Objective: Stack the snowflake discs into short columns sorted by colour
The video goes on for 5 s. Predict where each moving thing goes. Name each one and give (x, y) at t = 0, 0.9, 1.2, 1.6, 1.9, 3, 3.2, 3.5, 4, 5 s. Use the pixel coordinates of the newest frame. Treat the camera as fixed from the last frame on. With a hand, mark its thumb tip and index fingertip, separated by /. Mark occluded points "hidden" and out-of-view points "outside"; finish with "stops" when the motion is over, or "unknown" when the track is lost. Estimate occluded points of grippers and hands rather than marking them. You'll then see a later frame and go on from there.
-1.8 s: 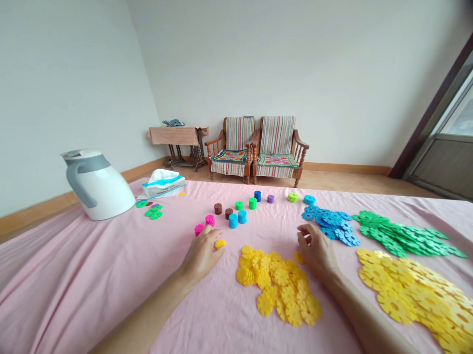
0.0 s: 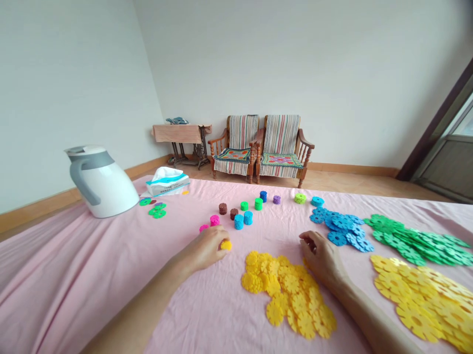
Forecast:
left hand: (223, 249)/(230, 248) (224, 249)/(228, 247) (224, 250)/(227, 248) (224, 254)/(229, 252) (229, 256)/(233, 247) (225, 250)/(233, 246) (227, 253)/(235, 252) (229, 253)/(236, 244) (215, 256)/(220, 258) (213, 254)/(222, 255)
right hand: (304, 242)/(300, 240) (302, 243)/(299, 241) (303, 244)/(300, 241) (304, 244)/(301, 241) (305, 244)/(302, 242) (304, 245)/(301, 242) (304, 245)/(301, 243) (304, 243)/(301, 241) (250, 293)/(242, 276) (229, 252)/(230, 245)

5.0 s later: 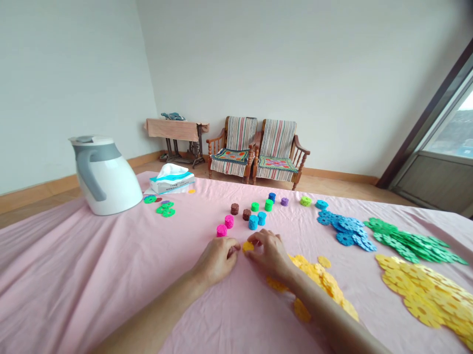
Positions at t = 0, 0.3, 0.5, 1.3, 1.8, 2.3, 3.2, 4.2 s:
left hand: (236, 252)/(243, 253) (234, 252)/(244, 255) (235, 252)/(246, 256) (236, 253)/(247, 257) (237, 253)/(244, 258) (234, 250)/(242, 253) (255, 251)/(253, 256) (233, 251)/(240, 242)
right hand: (250, 250)/(249, 244) (263, 248)/(255, 246) (262, 250)/(254, 249) (261, 251)/(254, 250) (261, 252)/(253, 251) (283, 288)/(267, 271) (259, 251)/(255, 248) (249, 252)/(248, 243)

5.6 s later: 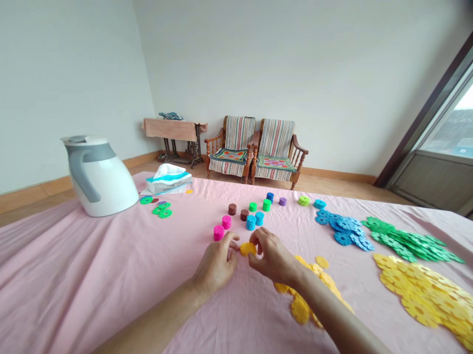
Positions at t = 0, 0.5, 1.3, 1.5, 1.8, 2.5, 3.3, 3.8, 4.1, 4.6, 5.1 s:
yellow snowflake disc: hidden hidden hidden hidden hidden hidden (251, 233) (252, 246) (252, 246) (255, 245) (255, 245)
left hand: (231, 255)/(242, 241) (231, 254)/(241, 239) (230, 255)/(242, 237) (231, 254)/(243, 238) (231, 255)/(243, 238) (268, 275)/(276, 268) (249, 239)/(254, 232) (247, 251)/(252, 248) (247, 253)/(256, 243) (261, 257)/(267, 243) (274, 277)/(277, 266)
right hand: (255, 254)/(253, 249) (248, 250)/(246, 243) (249, 253)/(243, 236) (247, 255)/(240, 234) (247, 254)/(240, 233) (299, 230)/(298, 239) (298, 233)/(296, 239) stops

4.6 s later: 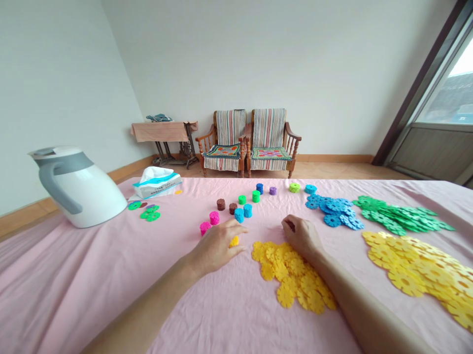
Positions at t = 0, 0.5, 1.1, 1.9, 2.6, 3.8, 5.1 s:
yellow snowflake disc: (257, 256) (257, 257) (235, 267) (230, 234) (232, 240) (233, 237) hidden
yellow snowflake disc: hidden hidden (257, 249) (257, 249) (257, 249) (248, 263) (233, 239)
left hand: (245, 250)/(252, 235) (260, 267)/(263, 257) (231, 259)/(236, 255) (229, 239)/(231, 234) (233, 242)/(235, 237) (244, 266)/(251, 260) (276, 284)/(272, 268)

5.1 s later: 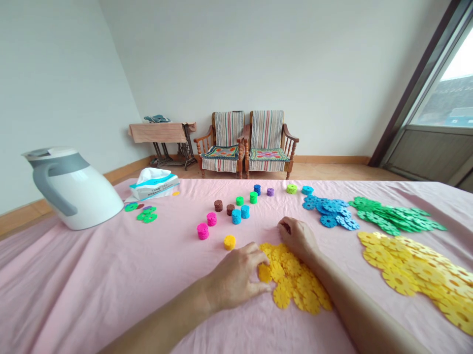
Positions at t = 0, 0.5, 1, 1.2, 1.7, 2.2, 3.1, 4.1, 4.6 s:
yellow snowflake disc: (264, 270) (249, 245) (229, 239) (229, 239) (229, 239) (229, 239) hidden hidden hidden
yellow snowflake disc: hidden hidden hidden hidden (262, 254) (265, 257) (229, 234) (230, 238) (230, 238)
left hand: (272, 285)/(269, 269) (247, 255)/(253, 246) (232, 243)/(234, 240) (231, 243)/(234, 241) (257, 263)/(264, 249) (267, 265)/(276, 255) (233, 242)/(234, 233) (237, 243)/(238, 234) (267, 282)/(270, 261)

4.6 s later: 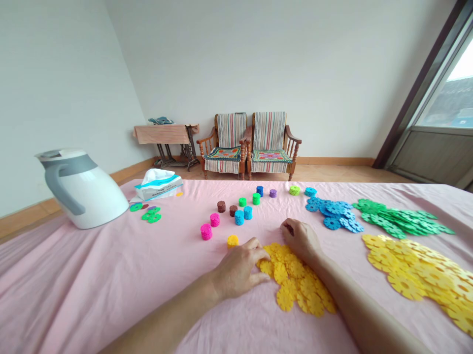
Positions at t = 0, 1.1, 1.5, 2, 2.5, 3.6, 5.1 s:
yellow snowflake disc: (265, 265) (233, 238) (232, 239) hidden hidden hidden hidden
yellow snowflake disc: hidden (259, 261) (259, 261) (239, 239) (233, 238) (233, 238) hidden
yellow snowflake disc: hidden hidden hidden (268, 270) (268, 270) (267, 271) (233, 238)
left hand: (271, 283)/(273, 262) (234, 244)/(237, 234) (261, 275)/(264, 259) (242, 246)/(245, 240) (234, 243)/(236, 240) (267, 281)/(268, 271) (236, 242)/(232, 238)

